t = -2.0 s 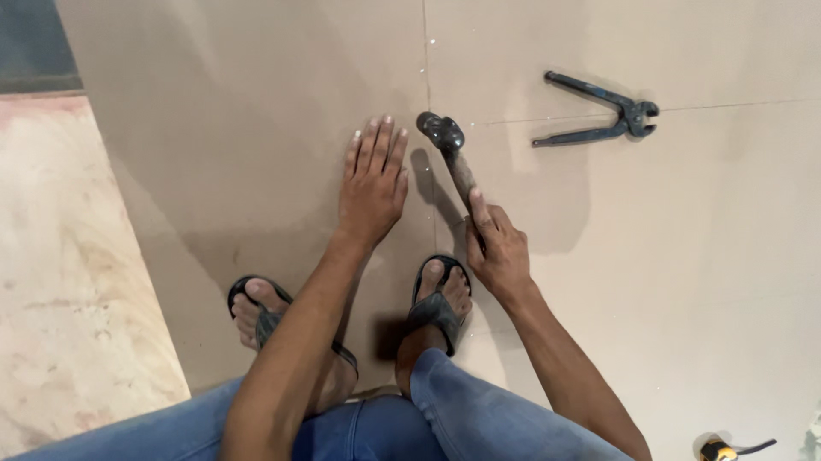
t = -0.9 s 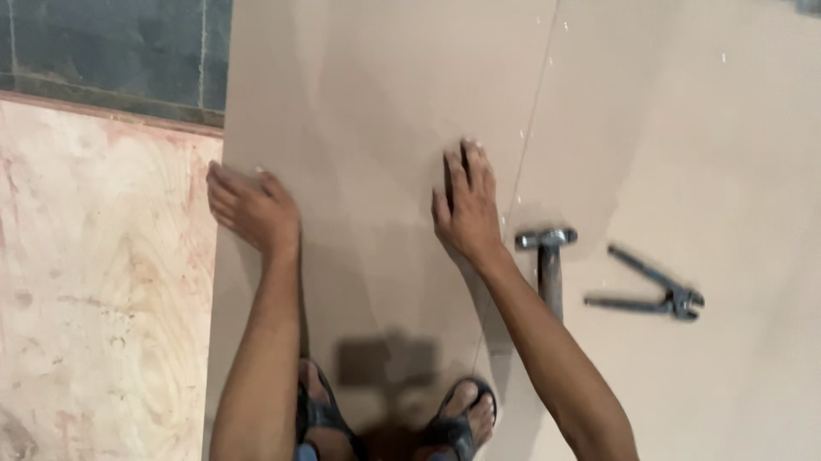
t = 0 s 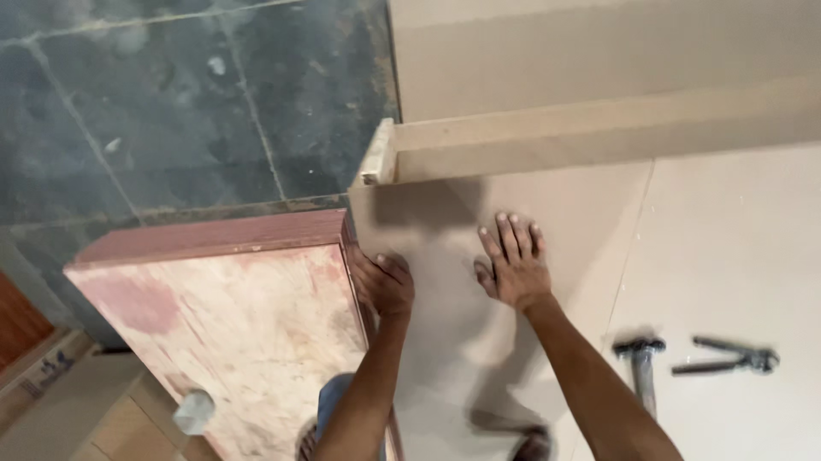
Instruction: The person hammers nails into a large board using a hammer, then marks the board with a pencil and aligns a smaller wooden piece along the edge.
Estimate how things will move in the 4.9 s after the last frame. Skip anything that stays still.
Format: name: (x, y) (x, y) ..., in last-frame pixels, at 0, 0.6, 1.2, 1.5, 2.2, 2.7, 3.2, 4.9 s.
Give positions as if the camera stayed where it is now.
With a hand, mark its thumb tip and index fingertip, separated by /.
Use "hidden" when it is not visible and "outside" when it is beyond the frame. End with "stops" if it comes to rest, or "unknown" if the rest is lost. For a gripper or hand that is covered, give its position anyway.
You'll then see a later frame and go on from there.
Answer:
left hand: (380, 253)/(354, 242) (406, 251)/(356, 225) outside outside outside outside outside outside
right hand: (478, 262)/(482, 225) (413, 364)/(440, 349) outside outside outside outside outside outside

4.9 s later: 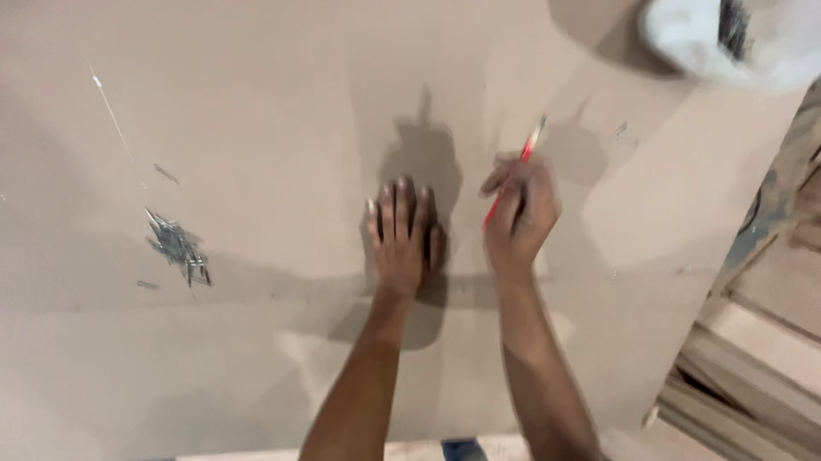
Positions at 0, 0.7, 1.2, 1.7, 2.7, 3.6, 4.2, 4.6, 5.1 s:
red pencil: (517, 169) (486, 380) hidden hidden (490, 431) (522, 450) (488, 437) (486, 430) (487, 427)
right hand: (520, 189)/(505, 182) (470, 377)/(481, 370) unknown

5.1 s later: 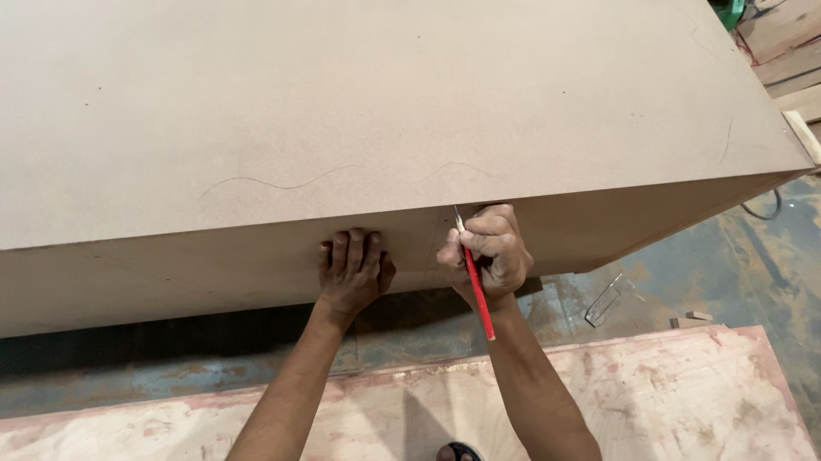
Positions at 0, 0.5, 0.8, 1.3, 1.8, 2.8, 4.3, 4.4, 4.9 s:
red pencil: (473, 273) (477, 276) (476, 272) (478, 275) (474, 273) (474, 270) (29, 335) (81, 328) (89, 315)
left hand: (386, 254)/(375, 230) (385, 254)/(376, 230) (386, 254)/(375, 231) (385, 254)/(376, 231) (386, 255)/(376, 231) (387, 256)/(377, 231) (119, 297)/(103, 263) (144, 298)/(123, 265) (164, 296)/(154, 269)
right hand: (453, 225)/(470, 239) (456, 226)/(472, 241) (455, 226)/(473, 240) (456, 227)/(473, 242) (456, 226)/(472, 241) (455, 226)/(474, 239) (25, 279)/(1, 292) (73, 273)/(55, 290) (87, 261)/(73, 282)

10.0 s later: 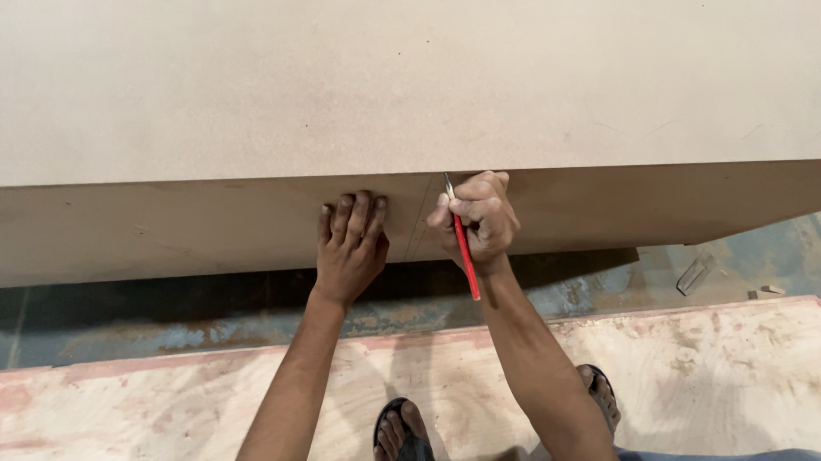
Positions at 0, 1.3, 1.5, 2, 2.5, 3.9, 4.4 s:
red pencil: (462, 237) (97, 311) (122, 298) (103, 273) (78, 263) (68, 262) (71, 257)
left hand: (377, 228)/(382, 200) outside outside (115, 275)/(74, 249) (124, 231)/(78, 206) stops
right hand: (442, 188)/(460, 209) (99, 273)/(82, 269) (116, 249)/(114, 247) (93, 228)/(94, 236) (70, 212)/(70, 227) (62, 212)/(57, 227) (66, 209)/(64, 224)

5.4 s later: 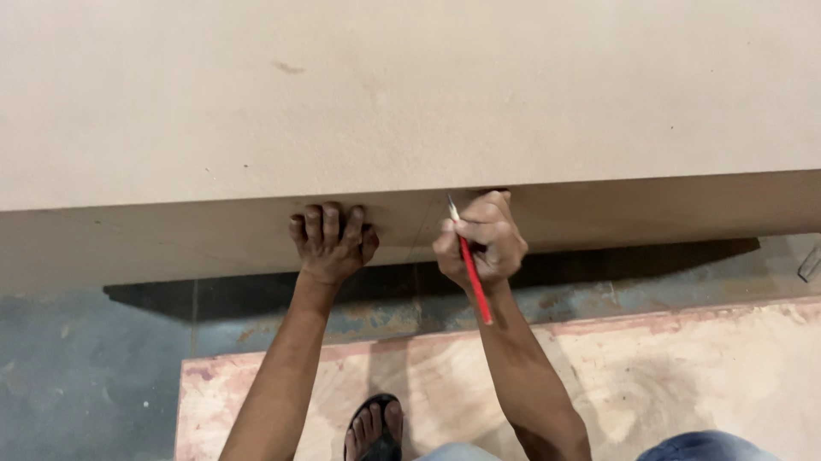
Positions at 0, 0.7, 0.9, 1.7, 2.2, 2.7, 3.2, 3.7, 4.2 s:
red pencil: (470, 259) (469, 255) (466, 259) (373, 330) (186, 309) (129, 291) (112, 283) (103, 281) (103, 279)
left hand: (372, 228)/(360, 206) (373, 229)/(362, 209) (372, 229)/(361, 209) (219, 378)/(188, 357) (208, 435)/(184, 416) (183, 392)/(176, 374) (99, 252)/(98, 252) stops
right hand: (453, 214)/(466, 229) (453, 213)/(471, 223) (450, 215)/(463, 224) (344, 293)/(350, 293) (176, 272)/(167, 269) (114, 240)/(111, 248) (97, 229)/(93, 249) (92, 228)/(87, 251) (94, 228)/(84, 249)

